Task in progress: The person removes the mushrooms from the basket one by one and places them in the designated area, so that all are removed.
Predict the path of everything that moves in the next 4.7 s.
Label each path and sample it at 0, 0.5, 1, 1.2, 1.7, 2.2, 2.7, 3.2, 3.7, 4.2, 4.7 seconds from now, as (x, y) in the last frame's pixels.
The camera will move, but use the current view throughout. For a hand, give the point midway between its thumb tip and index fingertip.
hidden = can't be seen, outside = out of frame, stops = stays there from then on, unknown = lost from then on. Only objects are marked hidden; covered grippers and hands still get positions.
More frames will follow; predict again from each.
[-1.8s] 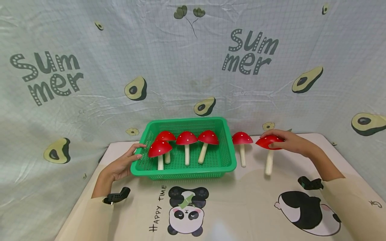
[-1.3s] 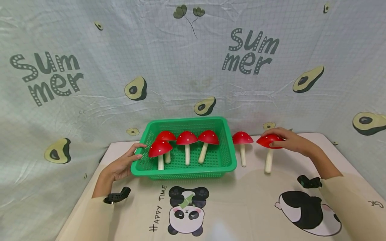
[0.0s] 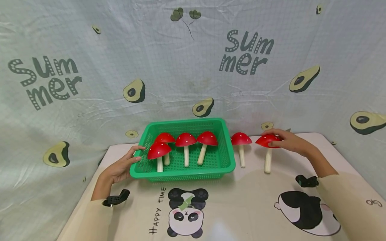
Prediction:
right hand: (263, 140) (263, 138) (262, 137) (261, 137) (258, 138) (258, 137) (258, 135) (255, 129) (235, 132) (216, 134) (198, 135)

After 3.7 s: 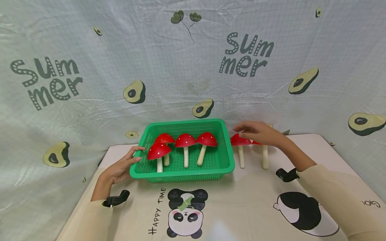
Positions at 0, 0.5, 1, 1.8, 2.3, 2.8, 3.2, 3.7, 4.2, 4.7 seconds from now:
red-capped toy mushroom: (159, 156) (159, 156) (159, 156) (159, 156) (159, 156) (160, 156) (160, 156) (159, 156) (168, 142) (178, 139)
right hand: (235, 133) (216, 135) (198, 136) (182, 134) (166, 141) (153, 149) (150, 153) (152, 151) (162, 136) (173, 133)

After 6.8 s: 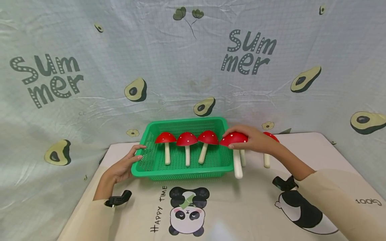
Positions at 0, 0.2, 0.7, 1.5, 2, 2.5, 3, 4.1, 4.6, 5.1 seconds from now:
red-capped toy mushroom: (236, 147) (241, 146) (256, 148) (284, 148) (292, 149) (290, 147) (293, 147) (296, 147) (296, 145) (292, 144)
right hand: (224, 142) (231, 142) (247, 145) (273, 144) (281, 145) (282, 143) (284, 143) (287, 144) (287, 141) (283, 141)

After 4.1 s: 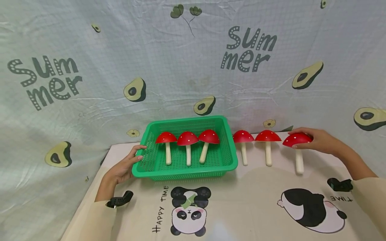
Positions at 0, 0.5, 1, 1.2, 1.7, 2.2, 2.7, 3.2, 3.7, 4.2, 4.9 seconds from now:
right hand: (289, 142) (289, 139) (285, 139) (284, 139) (281, 137) (289, 135) (291, 137) (289, 138) (293, 136) (295, 137) (290, 138)

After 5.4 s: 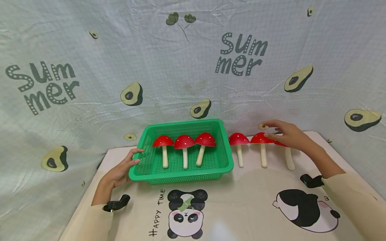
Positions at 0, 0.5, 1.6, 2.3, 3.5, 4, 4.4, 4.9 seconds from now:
right hand: (262, 131) (235, 132) (225, 133) (213, 132) (197, 139) (197, 141) (197, 144) (194, 143)

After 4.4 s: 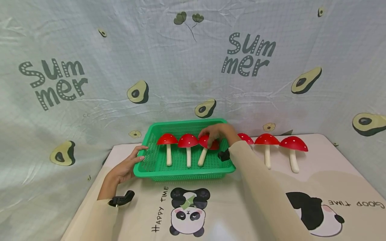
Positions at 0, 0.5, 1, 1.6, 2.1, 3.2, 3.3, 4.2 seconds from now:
red-capped toy mushroom: (206, 145) (206, 146) (208, 141) (209, 141) (208, 144) (234, 150) (235, 151) (249, 159)
right hand: (201, 143) (198, 143) (202, 138) (205, 136) (205, 139) (227, 147) (229, 148) (246, 157)

